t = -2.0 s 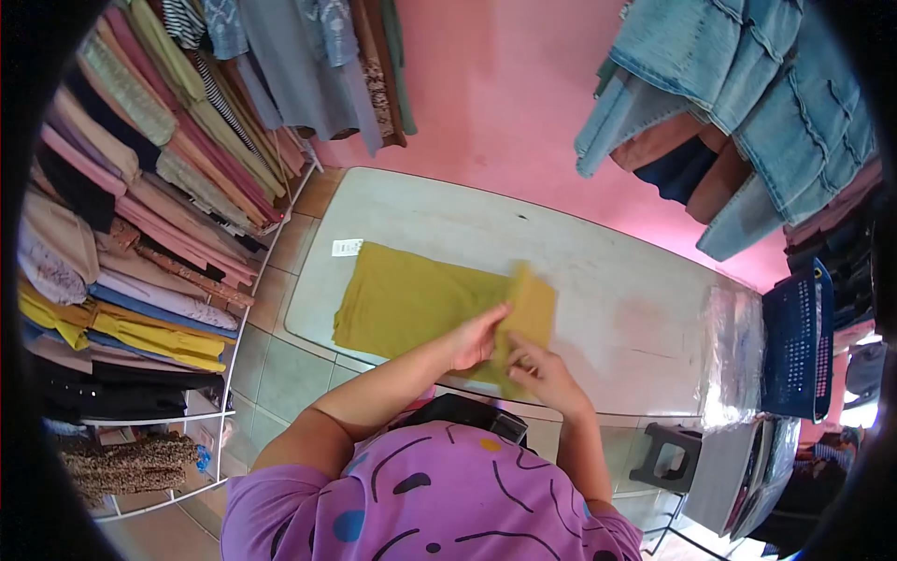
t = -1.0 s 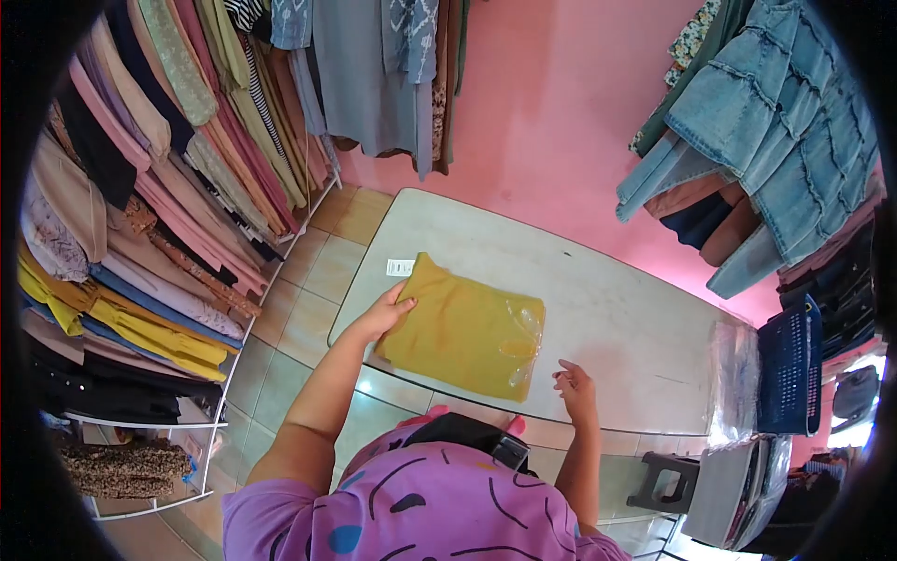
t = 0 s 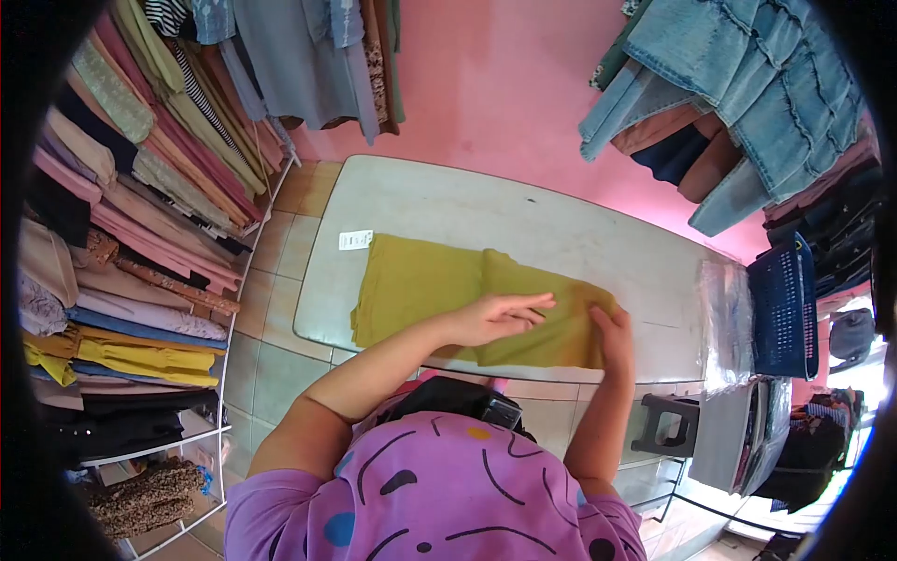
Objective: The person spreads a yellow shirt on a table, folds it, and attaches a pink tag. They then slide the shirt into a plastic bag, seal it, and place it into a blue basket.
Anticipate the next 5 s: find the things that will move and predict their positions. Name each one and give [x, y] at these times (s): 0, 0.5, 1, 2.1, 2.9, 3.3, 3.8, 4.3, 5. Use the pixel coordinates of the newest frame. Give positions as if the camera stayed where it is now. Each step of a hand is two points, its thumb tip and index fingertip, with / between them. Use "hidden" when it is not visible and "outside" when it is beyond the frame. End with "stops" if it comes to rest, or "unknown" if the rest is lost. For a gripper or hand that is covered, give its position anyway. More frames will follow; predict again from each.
yellow shirt: [476, 292] [519, 311] [485, 306] [458, 300] [461, 303] [479, 271] [584, 296] stops
pink and white tag: [356, 240] [356, 240] [356, 240] [356, 240] [356, 240] [419, 233] [495, 267] [479, 267] [493, 285]
left hand: [520, 327]/[548, 295] [537, 336]/[545, 307] [478, 314]/[485, 288] [428, 314]/[420, 279] [414, 286]/[419, 288] [425, 246]/[458, 245] [503, 252]/[509, 260] [514, 287]/[502, 266] [515, 289]/[514, 282]
right hand: [594, 308]/[587, 298] [639, 334]/[633, 320] [571, 324]/[572, 289] [492, 335]/[499, 304] [520, 294]/[533, 278] [552, 298]/[541, 265] [614, 365]/[611, 356] [615, 324]/[628, 302] [616, 330]/[625, 309]

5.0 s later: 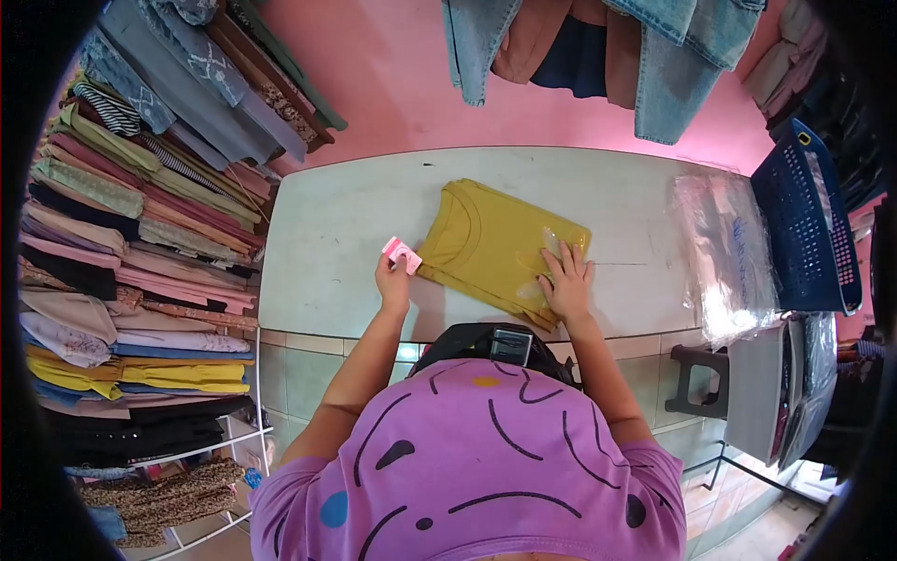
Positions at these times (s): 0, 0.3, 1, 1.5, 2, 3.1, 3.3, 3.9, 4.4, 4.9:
yellow shirt: [502, 248] [502, 248] [502, 248] [502, 248] [502, 248] [502, 248] [502, 248] [502, 248] [502, 248] [549, 243]
pink and white tag: [401, 255] [422, 255] [444, 249] [451, 254] [441, 250] [441, 250] [441, 250] [441, 250] [441, 250] [501, 206]
clear plastic bag: hidden hidden hidden hidden hidden [720, 249] [722, 250] [691, 257] [481, 263] [386, 262]
left hand: [403, 254]/[403, 248] [415, 255]/[409, 241] [445, 251]/[452, 235] [456, 250]/[455, 226] [556, 279]/[559, 251] [718, 249]/[707, 253] [723, 255]/[705, 247] [629, 264]/[627, 256] [400, 296]/[395, 286] [321, 258]/[323, 247]
right hand: [541, 279]/[546, 252] [541, 279]/[546, 253] [547, 288]/[558, 263] [605, 378]/[628, 364] [700, 380]/[708, 374] [739, 274]/[738, 271] [736, 286]/[734, 280] [750, 261]/[747, 255] [626, 225]/[622, 217] [590, 248]/[601, 222]

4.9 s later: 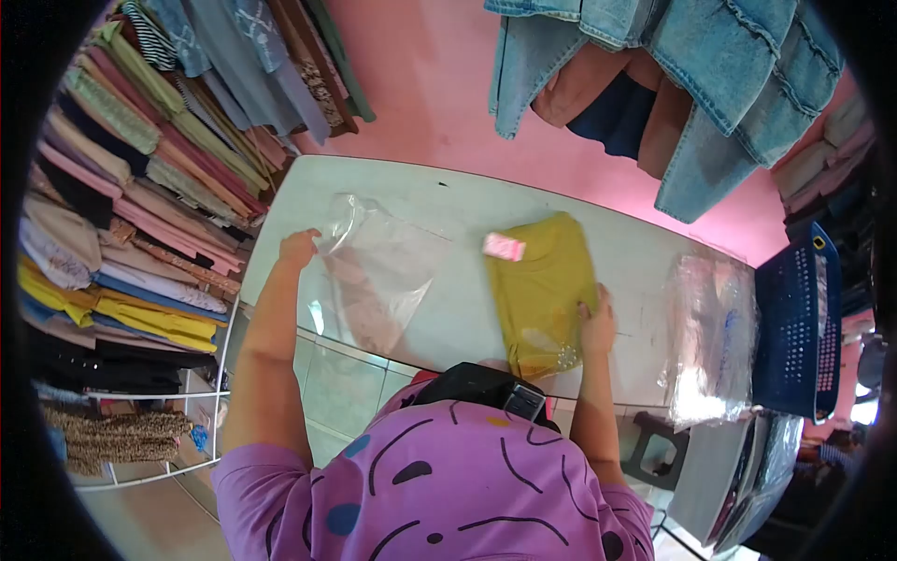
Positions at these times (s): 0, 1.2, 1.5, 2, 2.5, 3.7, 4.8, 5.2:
yellow shirt: [542, 293] [610, 328] [611, 329] [616, 324] [616, 324] [616, 324] [587, 318] [594, 321]
pink and white tag: [505, 247] [652, 285] [653, 285] [654, 286] [654, 286] [654, 286] [647, 319] [645, 321]
clear plastic bag: [378, 269] [407, 261] [410, 261] [423, 279] [421, 270] [455, 233] [428, 253] [428, 253]
left hand: [315, 250]/[320, 238] [428, 303]/[427, 298] [428, 306]/[430, 302] [430, 332]/[440, 318] [435, 297]/[441, 277] [348, 256]/[360, 250] [388, 295]/[409, 278] [529, 354]/[551, 345]
right hand: [581, 309]/[598, 286] [613, 360]/[621, 351] [612, 362]/[621, 353] [556, 306]/[563, 298] [514, 274]/[516, 266] [552, 295]/[549, 292] [561, 346]/[586, 328] [656, 327]/[664, 314]

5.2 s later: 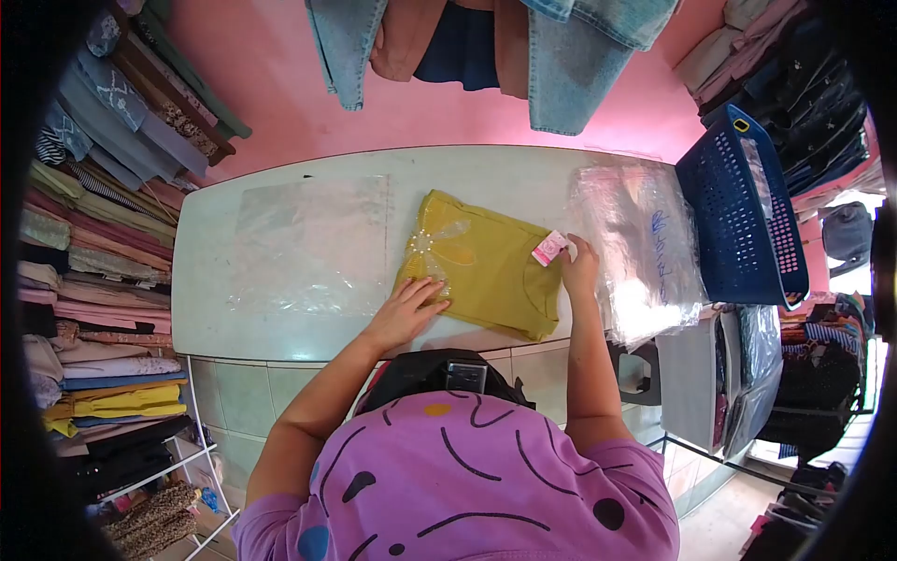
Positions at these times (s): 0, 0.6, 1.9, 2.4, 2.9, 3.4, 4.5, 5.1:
yellow shirt: [484, 265] [480, 268] [476, 267] [474, 267] [469, 262] [479, 266] [454, 279] [356, 325]
clear plastic bag: [311, 247] [311, 247] [311, 247] [311, 247] [311, 247] [311, 242] [300, 254] [290, 253]
left hand: [426, 318]/[444, 302] [437, 318]/[449, 303] [455, 327]/[467, 308] [455, 310]/[466, 299] [461, 292]/[462, 283] [387, 288]/[363, 259] [301, 303]/[304, 289] [284, 280]/[294, 266]
right hand: [563, 252]/[569, 235] [550, 269]/[555, 257] [518, 246]/[526, 214] [508, 254]/[501, 224] [484, 305]/[480, 266] [500, 298]/[494, 275] [467, 308]/[475, 292] [393, 351]/[383, 332]

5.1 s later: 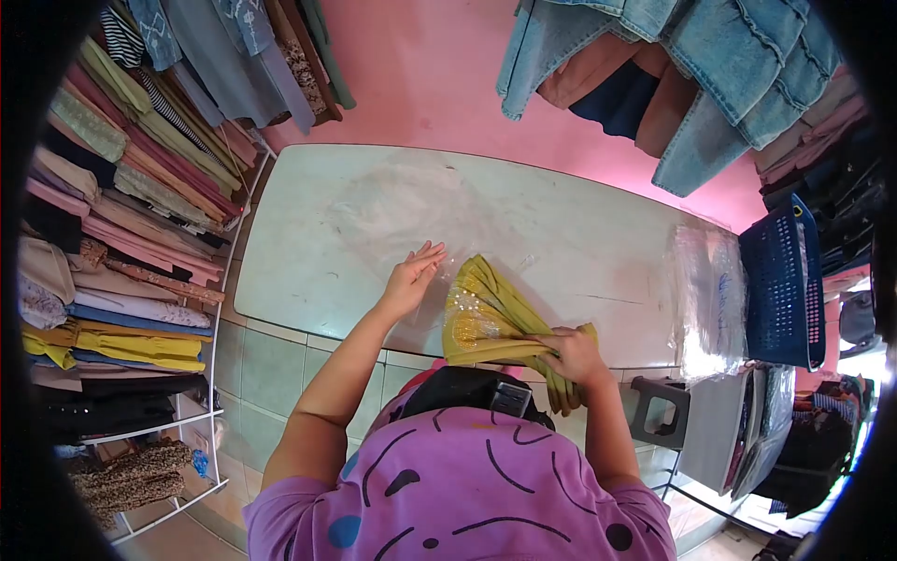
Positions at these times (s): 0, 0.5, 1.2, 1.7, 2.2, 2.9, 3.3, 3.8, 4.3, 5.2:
yellow shirt: [507, 325] [500, 307] [482, 285] [469, 276] [447, 259] [433, 259] [423, 235] [415, 228] [414, 230] [424, 254]
pink and white tag: hidden hidden hidden hidden hidden hidden hidden hidden [456, 254] [455, 290]
clear plastic bag: [421, 238] [419, 237] [440, 251] [445, 257] [419, 242] [425, 249] [424, 241] [419, 243] [420, 244] [425, 266]
left hand: [434, 265]/[446, 254] [438, 274]/[451, 262] [444, 293]/[448, 264] [439, 347]/[421, 314] [421, 337]/[420, 315] [427, 349]/[426, 327] [420, 352]/[420, 326] [404, 355]/[407, 330] [380, 341]/[391, 334] [361, 350]/[365, 323]
right hand: [542, 355]/[535, 336] [521, 335]/[520, 320] [484, 310]/[492, 299] [478, 301]/[485, 287] [455, 282]/[462, 267] [457, 328]/[441, 297] [437, 297]/[426, 266] [429, 296]/[418, 266] [494, 319]/[492, 310] [525, 313]/[514, 295]

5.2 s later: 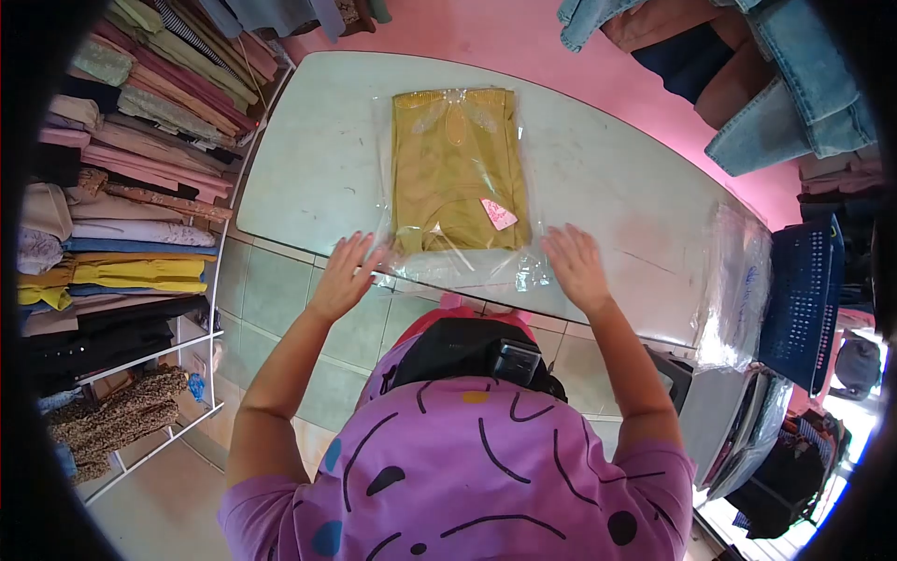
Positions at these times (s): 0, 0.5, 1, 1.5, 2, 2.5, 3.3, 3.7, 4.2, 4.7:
yellow shirt: [457, 171] [457, 171] [457, 171] [457, 171] [460, 166] [487, 150] [503, 241] [648, 321] [735, 389] [823, 364]
clear plastic bag: [457, 189] [461, 192] [460, 179] [459, 178] [460, 169] [482, 146] [493, 237] [633, 311] [725, 382] [821, 364]
left hand: [372, 277]/[381, 247] [390, 275]/[403, 260] [392, 228]/[392, 228] [370, 236]/[369, 229] [453, 244]/[456, 218] [467, 159]/[480, 159] [434, 233]/[441, 231] [599, 301]/[597, 291] [723, 377]/[720, 366] [827, 356]/[824, 346]
right hand: [562, 259]/[553, 237] [531, 267]/[524, 256] [538, 238]/[543, 223] [473, 261]/[475, 227] [473, 245]/[473, 222] [579, 219]/[582, 208] [554, 260]/[562, 239] [678, 365]/[692, 336] [740, 420]/[754, 402] [824, 402]/[834, 390]

